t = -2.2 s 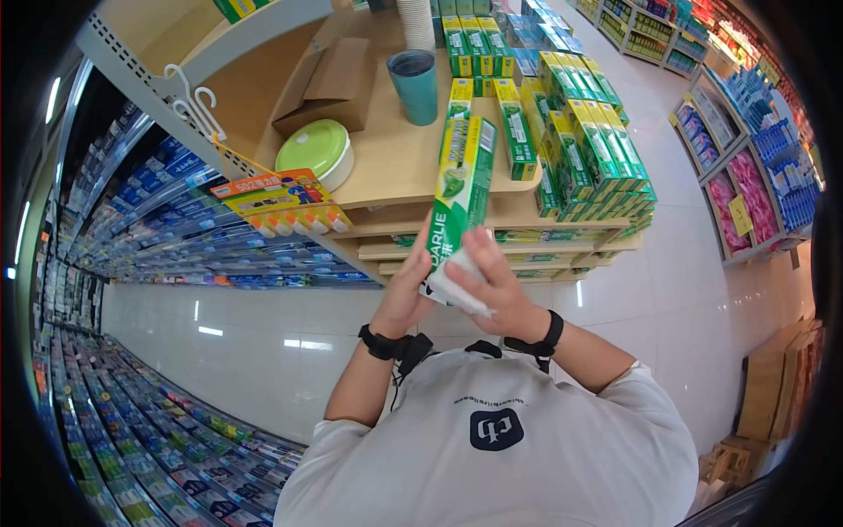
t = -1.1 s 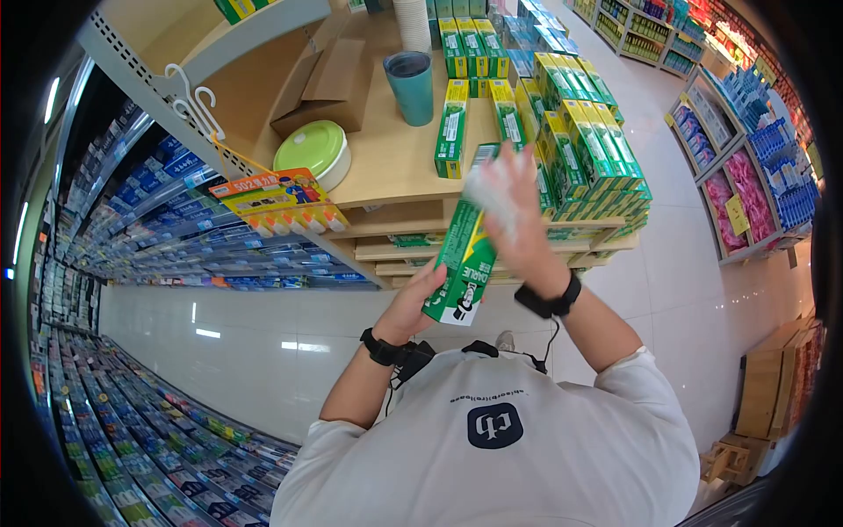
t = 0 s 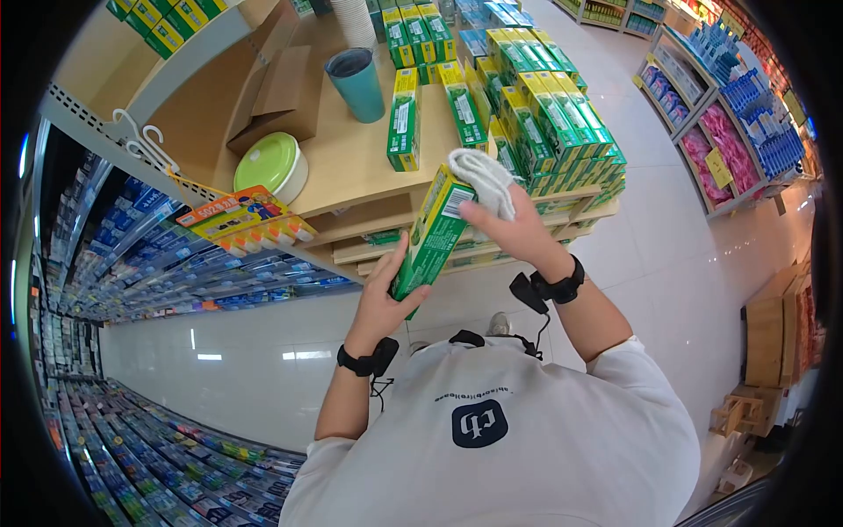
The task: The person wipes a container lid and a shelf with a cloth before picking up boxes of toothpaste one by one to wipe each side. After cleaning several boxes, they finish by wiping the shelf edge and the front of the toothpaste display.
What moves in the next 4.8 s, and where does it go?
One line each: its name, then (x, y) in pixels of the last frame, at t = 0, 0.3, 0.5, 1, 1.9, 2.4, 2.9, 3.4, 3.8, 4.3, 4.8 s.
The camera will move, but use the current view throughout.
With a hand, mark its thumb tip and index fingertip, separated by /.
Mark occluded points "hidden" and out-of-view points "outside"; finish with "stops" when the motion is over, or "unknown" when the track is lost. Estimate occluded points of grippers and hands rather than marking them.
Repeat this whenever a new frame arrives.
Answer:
white cloth: (483, 180) (490, 205) (489, 196) (512, 210) (433, 257) (467, 226) (494, 183) (469, 150) (474, 141) (477, 138) (453, 146)
green and yellow Darlie toothpaste box: (433, 231) (426, 231) (433, 236) (420, 217) (407, 257) (380, 242) (405, 215) (396, 223) (408, 209) (408, 210) (407, 173)
left hand: (427, 289)/(402, 233) (419, 285)/(395, 232) (417, 288)/(402, 236) (365, 248)/(305, 218) (421, 275)/(397, 236) (356, 232)/(342, 213) (341, 237)/(328, 220) (347, 275)/(335, 248) (357, 276)/(359, 258) (370, 257)/(344, 231) (403, 225)/(367, 197)
right hand: (470, 198)/(461, 157) (463, 220)/(467, 170) (470, 235)/(460, 181) (496, 206)/(489, 180) (434, 277)/(409, 257) (461, 223)/(456, 211) (471, 201)/(474, 170) (446, 152)/(458, 133) (450, 152)/(460, 128) (455, 149)/(464, 126) (442, 158)/(445, 127)

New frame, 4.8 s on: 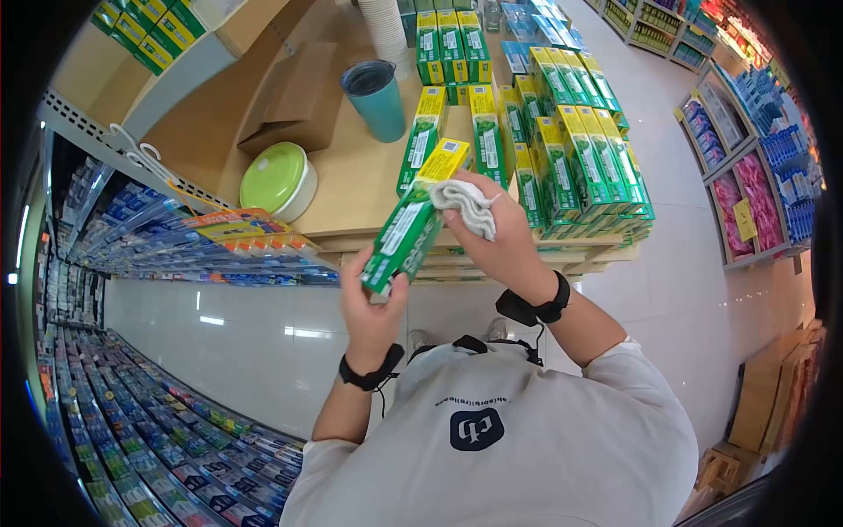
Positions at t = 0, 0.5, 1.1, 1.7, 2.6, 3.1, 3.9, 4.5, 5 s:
white cloth: (465, 206) (453, 226) (459, 243) (455, 214) (506, 222) (541, 229) (510, 337) (560, 326) (560, 303)
green and yellow Darlie toothpaste box: (415, 217) (447, 172) (452, 160) (457, 136) (459, 136) (459, 150) stops
green and yellow Darlie toothpaste box: (486, 136) (486, 136) (486, 136) (488, 138) (488, 140) (486, 168) (497, 242) (501, 314) (495, 285)
left hand: (400, 279)/(365, 248) (458, 267)/(434, 221) (442, 254)/(445, 210) (440, 209)/(449, 175) (480, 212)/(484, 180) (471, 239)/(462, 215) (479, 311)/(473, 263) (459, 377)/(477, 343) (450, 348)/(444, 304)
right hand: (451, 218)/(459, 182) (441, 238)/(448, 197) (466, 256)/(457, 223) (467, 216)/(463, 191) (498, 232)/(511, 190) (527, 232)/(529, 211) (479, 334)/(495, 306) (522, 332)/(518, 296) (533, 289)/(534, 263)

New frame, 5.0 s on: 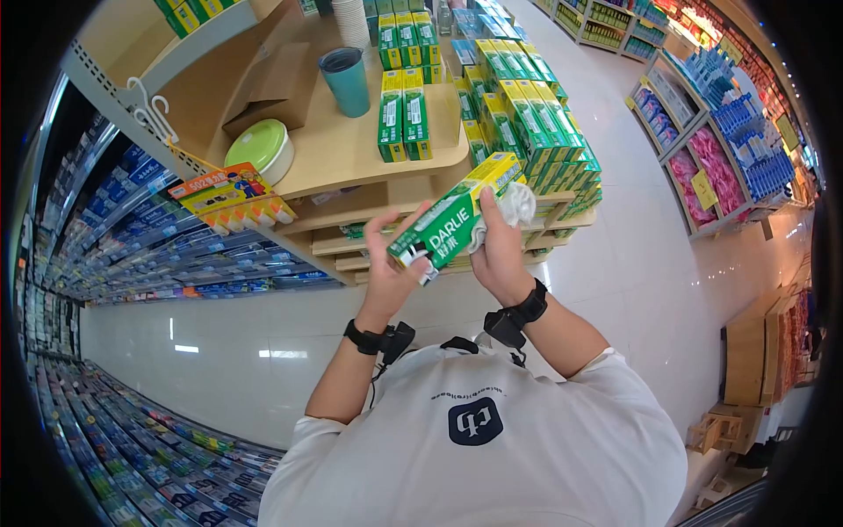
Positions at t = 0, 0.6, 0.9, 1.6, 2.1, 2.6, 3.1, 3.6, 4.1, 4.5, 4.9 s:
white cloth: (514, 207) (430, 224) (416, 246) (524, 188) (441, 260) (430, 272) (469, 239) (418, 280) (449, 265) (549, 201) (539, 222)
green and yellow Darlie toothpaste box: (456, 216) (457, 231) (469, 234) (447, 238) (467, 233) (467, 236) (453, 246) (470, 202) (484, 212) (459, 219) (464, 231)
left hand: (420, 245)/(410, 204) (388, 236)/(403, 228) (400, 239)/(406, 225) (402, 251)/(397, 233) (446, 273)/(424, 219) (441, 281)/(411, 222) (436, 282)/(415, 243) (407, 233)/(429, 230) (418, 232)/(439, 228) (406, 231)/(411, 220) (420, 247)/(401, 200)
right hand: (486, 192)/(485, 179) (433, 240)/(435, 196) (432, 255)/(431, 209) (514, 200)/(518, 179) (458, 261)/(454, 219) (442, 279)/(424, 244) (472, 251)/(468, 214) (435, 277)/(414, 256) (465, 256)/(445, 239) (539, 202)/(532, 188) (525, 217)/(516, 208)

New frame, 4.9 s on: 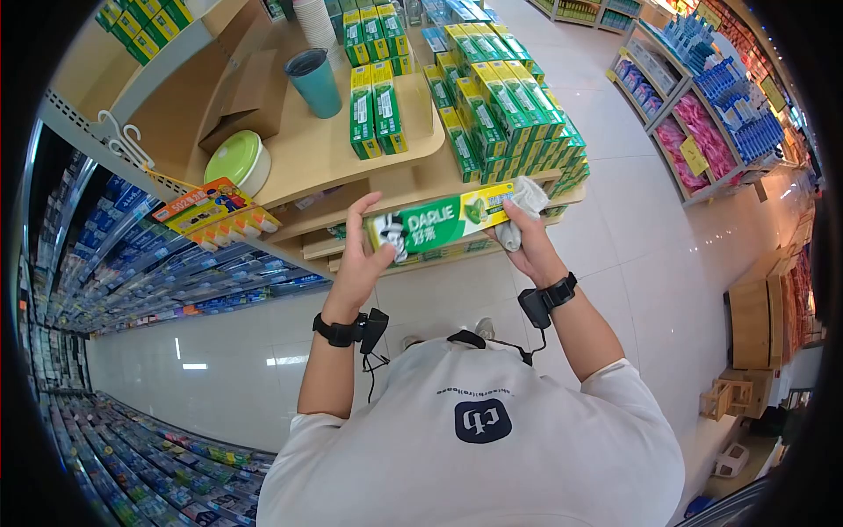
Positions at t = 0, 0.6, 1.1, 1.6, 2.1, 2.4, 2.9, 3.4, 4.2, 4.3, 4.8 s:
white cloth: (523, 204) (476, 242) (454, 280) (490, 234) (543, 201) (497, 223) (413, 288) (417, 295) (480, 235) (514, 219) (489, 247)
green and yellow Darlie toothpaste box: (445, 221) (428, 245) (419, 263) (420, 259) (447, 235) (452, 236) (464, 220) (464, 216) (416, 236) (432, 245) (424, 258)
left hand: (399, 243)/(377, 197) (452, 266)/(429, 226) (444, 279)/(428, 238) (449, 270)/(436, 221) (418, 285)/(394, 230) (438, 271)/(416, 228) (429, 258)/(411, 221) (423, 253)/(403, 221) (452, 263)/(422, 212) (449, 263)/(423, 219) (441, 270)/(427, 230)
right hand: (507, 201)/(498, 192) (461, 235)/(456, 206) (442, 275)/(424, 257) (454, 254)/(467, 214) (525, 204)/(515, 185) (475, 227)/(475, 201) (424, 266)/(411, 237) (421, 283)/(402, 254) (456, 254)/(456, 206) (470, 236)/(475, 192) (457, 260)/(452, 225)

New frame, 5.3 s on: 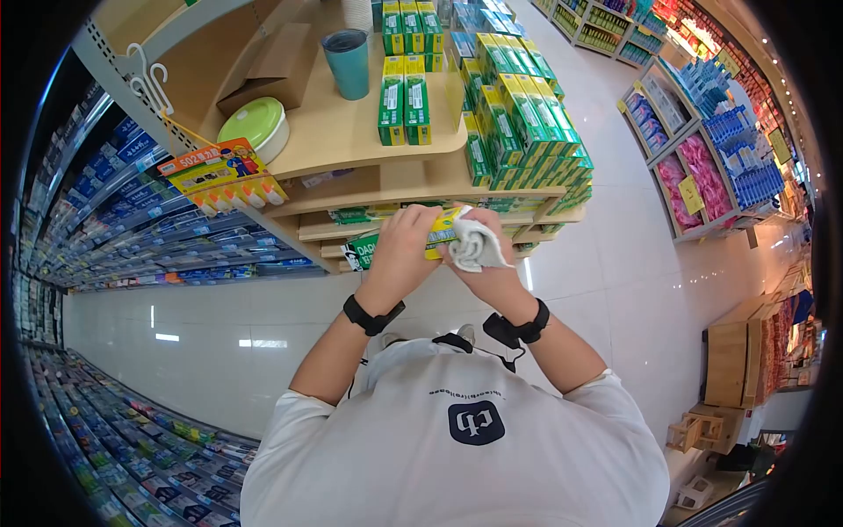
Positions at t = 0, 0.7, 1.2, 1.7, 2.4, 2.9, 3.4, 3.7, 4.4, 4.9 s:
white cloth: (476, 245) (494, 181) (474, 164) (473, 153) (484, 161) (479, 144) (480, 143) (494, 172) (447, 185) (321, 208)
green and yellow Darlie toothpaste box: (411, 238) (399, 195) (416, 180) (431, 162) (443, 106) (442, 92) stops
left hand: (441, 251)/(438, 210) (364, 236)/(344, 205) (411, 242)/(375, 218) (440, 225)/(404, 205) (442, 162)/(411, 128) (440, 137)/(411, 111) (434, 135)/(405, 112) (362, 198)/(349, 186) (355, 272)/(355, 270) (358, 257)/(359, 254)
right hand: (446, 248)/(461, 218) (458, 176)/(476, 166) (441, 170)/(460, 137) (447, 161)/(458, 133) (457, 164)/(469, 141) (456, 145)/(468, 129) (454, 144)/(470, 133) (471, 175)/(482, 162) (447, 192)/(445, 170) (331, 210)/(326, 196)

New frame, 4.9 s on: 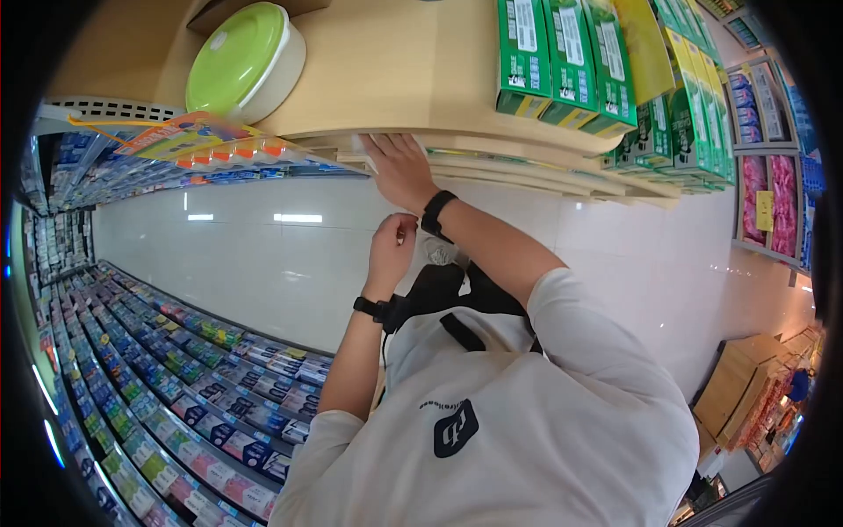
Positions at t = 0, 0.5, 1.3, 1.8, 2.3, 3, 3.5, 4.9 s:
white cloth: (365, 155) (542, 141) (511, 151) (459, 140) (489, 145) (532, 155) (443, 150) (446, 147)
left hand: (412, 228)/(414, 222) (400, 204)/(401, 194) (387, 177)/(383, 144) (364, 214)/(351, 178) (343, 248)/(340, 228) (440, 183)/(452, 158) (419, 164)/(407, 135) (391, 147)/(398, 149)
right hand: (380, 159)/(373, 137) (536, 132)/(542, 125) (508, 161)/(511, 133) (439, 140)/(446, 123) (311, 157)/(307, 144) (527, 170)/(525, 136) (419, 167)/(412, 123) (485, 135)/(489, 124)

